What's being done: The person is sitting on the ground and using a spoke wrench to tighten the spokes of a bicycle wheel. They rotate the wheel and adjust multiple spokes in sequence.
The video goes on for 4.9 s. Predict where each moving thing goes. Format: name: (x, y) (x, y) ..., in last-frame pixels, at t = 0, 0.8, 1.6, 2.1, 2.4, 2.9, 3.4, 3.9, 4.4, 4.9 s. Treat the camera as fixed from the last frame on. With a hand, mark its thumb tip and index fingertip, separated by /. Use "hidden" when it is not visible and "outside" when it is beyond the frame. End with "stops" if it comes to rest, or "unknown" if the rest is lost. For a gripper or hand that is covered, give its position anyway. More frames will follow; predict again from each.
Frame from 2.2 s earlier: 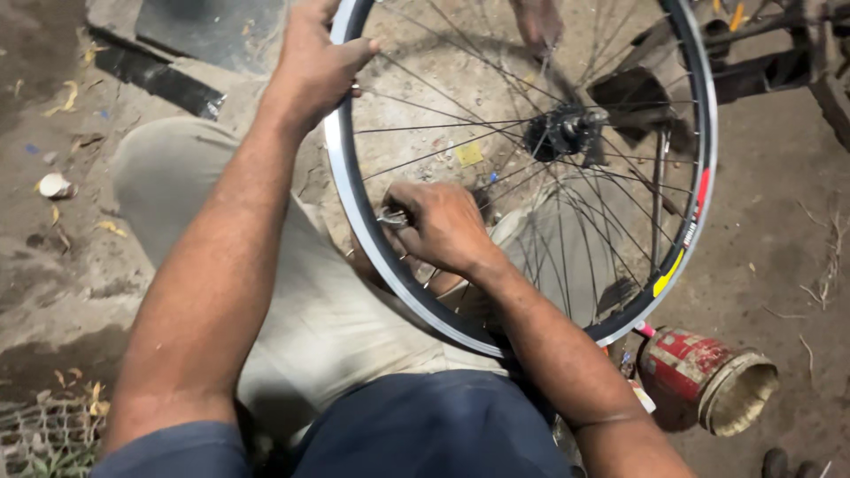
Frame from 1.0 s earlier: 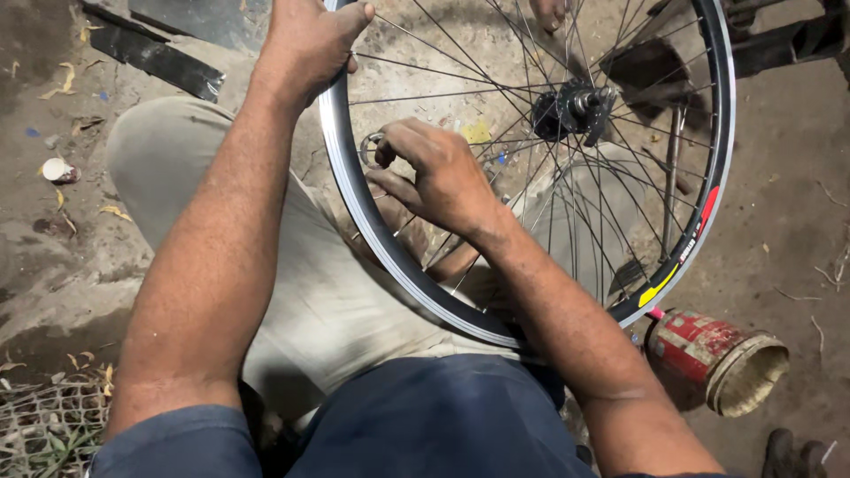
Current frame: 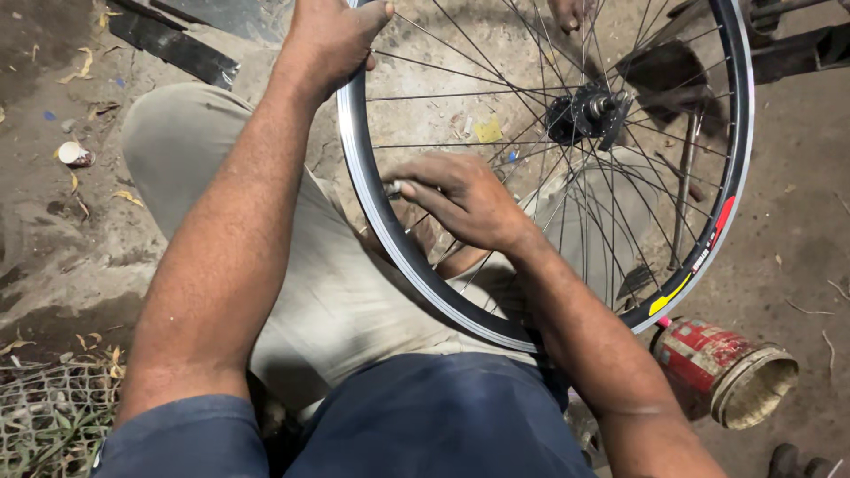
round metal spoke wrench: (394, 189) (402, 190) (403, 193) (398, 194) (398, 148) (402, 139) (422, 163) (404, 175) stops
left hand: (388, 8)/(376, 16) (392, 6)/(375, 4) (394, 10)/outside (398, 6)/outside (410, 25)/outside (400, 26)/(386, 2) (399, 12)/(378, 16) (396, 16)/outside stops
right hand: (403, 192)/(391, 178) (404, 197)/(407, 176) (394, 206)/(406, 175) (404, 198)/(407, 183) (404, 160)/(409, 136) (412, 160)/(406, 148) (439, 179)/(431, 166) (411, 187)/(413, 166) (411, 186)/(417, 162) (402, 186)/(414, 163)

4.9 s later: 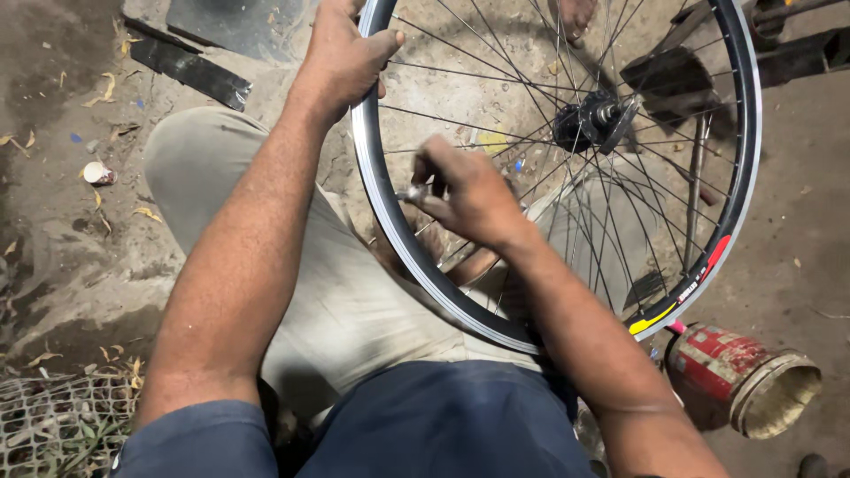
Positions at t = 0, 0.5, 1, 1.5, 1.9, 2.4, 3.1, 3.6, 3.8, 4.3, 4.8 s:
bicycle wheel: (571, 126) (566, 133) (564, 132) (559, 141) (561, 140) (564, 139) (567, 141) (562, 144) (565, 131) (565, 128) (557, 127)
round metal spoke wrench: (413, 194) (401, 189) (442, 166) (397, 218) (406, 220) (412, 219) (413, 223) (405, 217) (400, 154) (398, 143) (417, 147)
left hand: (400, 36)/(391, 11) (395, 36)/outside (391, 18)/(377, 24) (394, 23)/(381, 26) (395, 23)/(384, 17) (394, 27)/(385, 18) (397, 27)/(389, 2) (399, 28)/(391, 6) (403, 26)/(393, 10) (401, 39)/(394, 10) (399, 34)/(378, 42)
right hand: (408, 199)/(419, 176) (395, 208)/(411, 196) (438, 193)/(448, 175) (408, 224)/(395, 205) (408, 230)/(407, 200) (416, 244)/(412, 212) (407, 222)/(412, 200) (397, 228)/(422, 214) (401, 170)/(420, 165) (413, 158)/(415, 146) (426, 173)/(438, 166)

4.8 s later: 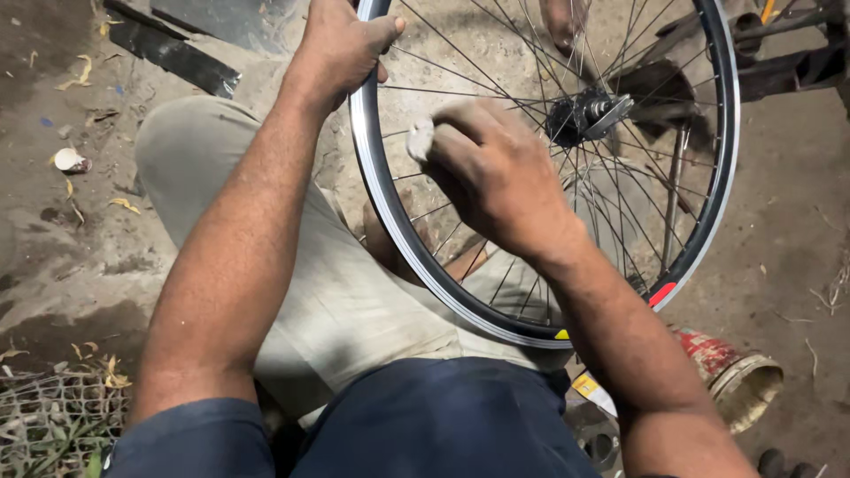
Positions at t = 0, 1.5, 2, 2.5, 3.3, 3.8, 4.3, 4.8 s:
round metal spoke wrench: (421, 139) (407, 178) (404, 172) (459, 137) (407, 190) stops
left hand: (401, 22)/(379, 29) (398, 18)/(380, 11) (395, 14)/outside (382, 2)/outside (381, 3)/(371, 17) (384, 4)/(368, 17) (385, 5)/(371, 16) (380, 15)/outside
right hand: (430, 166)/(443, 159) (412, 190)/(427, 166) (407, 195)/(420, 182) (438, 159)/(449, 140) (407, 198)/(408, 167) (407, 196)/(404, 167) (416, 211)/(418, 193) (405, 210)/(396, 180)

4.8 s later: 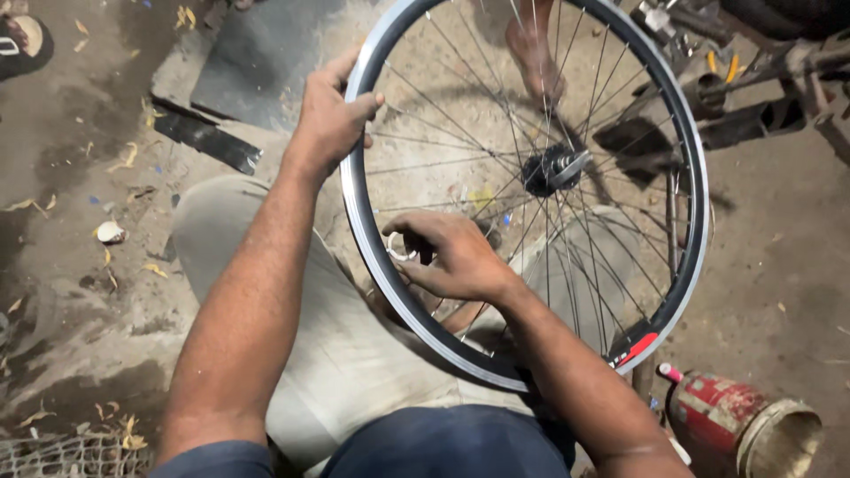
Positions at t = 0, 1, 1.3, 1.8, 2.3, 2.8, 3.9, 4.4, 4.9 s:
bicycle wheel: (535, 177) (535, 173) (538, 172) (543, 167) (565, 192) (564, 197) (569, 200) (562, 205) (563, 207)
round metal spoke wrench: (401, 246) (392, 200) (415, 145) (427, 219) (432, 241) (436, 248) (441, 249) (423, 255) (432, 221)
left hand: (379, 100)/(374, 48) (392, 106)/(386, 60) (393, 103)/(387, 62) (377, 101)/(366, 73) (409, 125)/(403, 74) (413, 129)/(402, 80) (414, 129)/(407, 77) (415, 126)/(403, 72) (419, 130)/(396, 98)
right hand: (403, 259)/(394, 233) (414, 210)/(412, 204) (426, 163)/(414, 150) (443, 228)/(430, 208) (443, 243)/(429, 228) (443, 259)/(435, 236) (437, 257)/(436, 232) (420, 257)/(426, 243) (437, 225)/(435, 216)

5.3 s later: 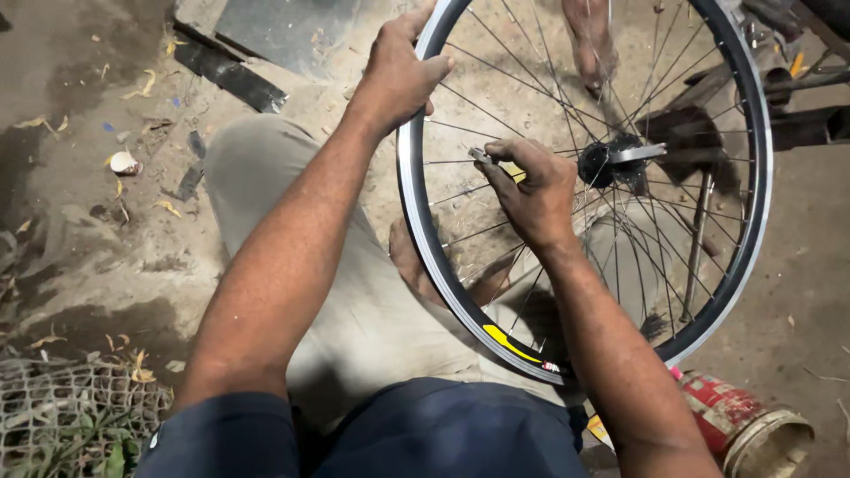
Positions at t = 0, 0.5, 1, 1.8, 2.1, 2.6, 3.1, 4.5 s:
round metal spoke wrench: (481, 157) (475, 192) (435, 202) (442, 202) (437, 205) (435, 192) (437, 151) (447, 192)
right hand: (481, 164)/(490, 151) (477, 205)/(484, 193) (437, 204)/(429, 185) (446, 220)/(457, 200) (440, 221)/(442, 195) (437, 189)/(444, 177) (443, 165)/(457, 151) (450, 206)/(466, 191)

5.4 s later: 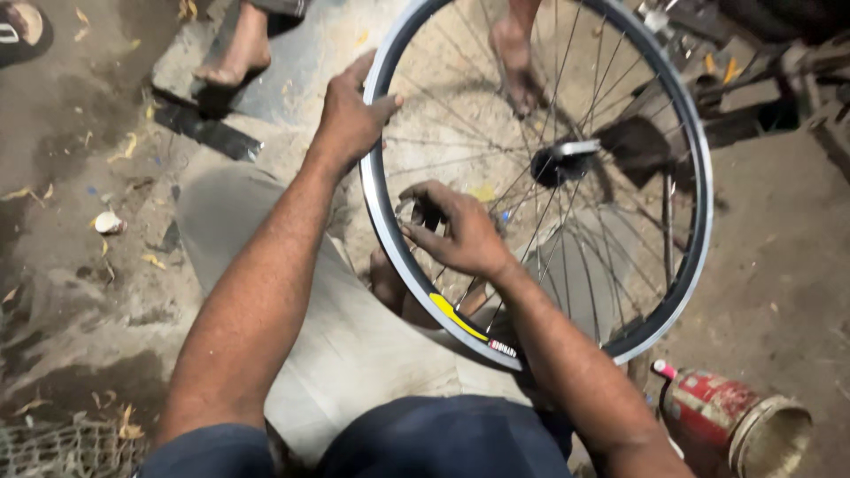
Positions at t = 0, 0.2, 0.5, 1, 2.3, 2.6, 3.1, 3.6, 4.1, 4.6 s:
bicycle wheel: (545, 167) (542, 174) (547, 176) (555, 174) (540, 170) (544, 167) (539, 168) (544, 186) (539, 190) (536, 196)
round metal spoke wrench: (409, 212) (409, 217) (405, 191) (411, 187) (411, 217) (412, 214) (408, 214) (404, 224) (415, 233) (424, 255)
left hand: (399, 101)/(382, 52) (403, 98)/(391, 47) (402, 109)/(385, 56) (413, 107)/(393, 55) (396, 106)/(378, 54) (398, 102)/(377, 49) (394, 101)/(376, 46) (401, 111)/(390, 56) (401, 114)/(393, 75) (402, 114)/(393, 85)
right hand: (410, 229)/(412, 201) (409, 226)/(417, 215) (408, 197)/(421, 189) (435, 199)/(430, 183) (417, 237)/(423, 216) (413, 232)/(409, 206) (410, 231)/(407, 207) (416, 232)/(416, 220) (429, 231)/(425, 220) (438, 258)/(433, 247)

